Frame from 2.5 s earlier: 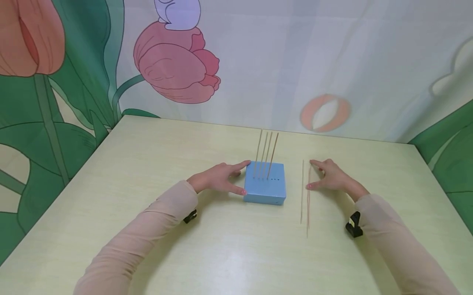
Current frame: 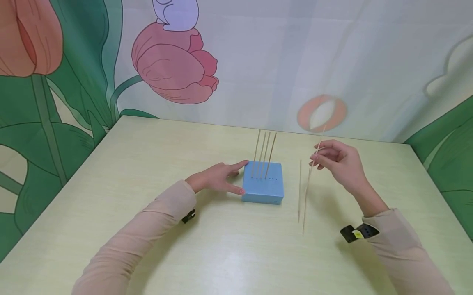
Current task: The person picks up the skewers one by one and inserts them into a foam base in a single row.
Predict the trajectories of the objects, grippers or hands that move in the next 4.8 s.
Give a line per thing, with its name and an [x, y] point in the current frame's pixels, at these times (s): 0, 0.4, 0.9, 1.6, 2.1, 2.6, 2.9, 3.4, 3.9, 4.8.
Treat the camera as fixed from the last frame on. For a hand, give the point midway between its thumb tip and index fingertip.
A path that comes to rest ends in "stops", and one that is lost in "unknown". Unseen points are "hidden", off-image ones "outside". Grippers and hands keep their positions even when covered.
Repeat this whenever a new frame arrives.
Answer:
thin wooden skewer: [314, 160] [312, 159] [306, 150] [292, 146] [281, 147] [277, 153] stops
right hand: [307, 153] [308, 150] [300, 147] [285, 144] [277, 145] [273, 152] [272, 154] [272, 155] [273, 154] [294, 167]

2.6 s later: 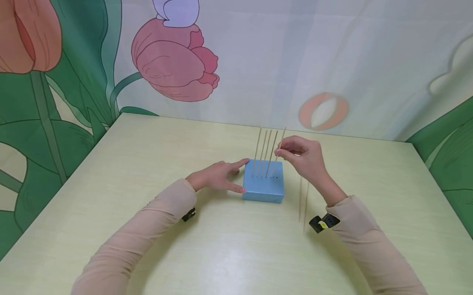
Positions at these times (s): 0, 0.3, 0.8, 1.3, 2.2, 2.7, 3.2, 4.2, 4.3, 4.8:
thin wooden skewer: [306, 202] [306, 202] [306, 202] [306, 202] [306, 202] [306, 202] [306, 200] [309, 199] [309, 199] [309, 181]
right hand: [274, 150] [273, 152] [273, 153] [274, 153] [295, 166] [302, 173] [304, 175] [308, 165] [307, 162] [310, 148]

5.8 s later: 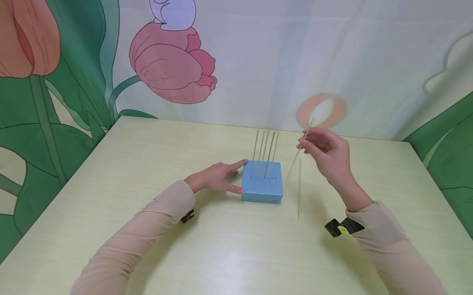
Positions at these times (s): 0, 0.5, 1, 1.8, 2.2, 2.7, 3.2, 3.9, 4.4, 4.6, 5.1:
thin wooden skewer: [299, 151] [284, 145] [282, 145] [277, 154] stops
right hand: [297, 139] [282, 136] [280, 136] [273, 148] [273, 148] [284, 153] [290, 157] [293, 163] [294, 165] stops

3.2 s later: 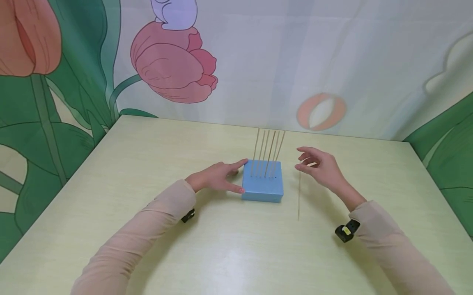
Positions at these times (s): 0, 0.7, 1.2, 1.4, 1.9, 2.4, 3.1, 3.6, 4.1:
thin wooden skewer: [299, 189] [299, 189] [299, 189] [299, 189] [300, 189] [302, 185] [300, 181] [300, 165] [299, 146]
right hand: [291, 157] [293, 163] [295, 165] [295, 166] [295, 166] [302, 152] [304, 142] [305, 132] [298, 134]

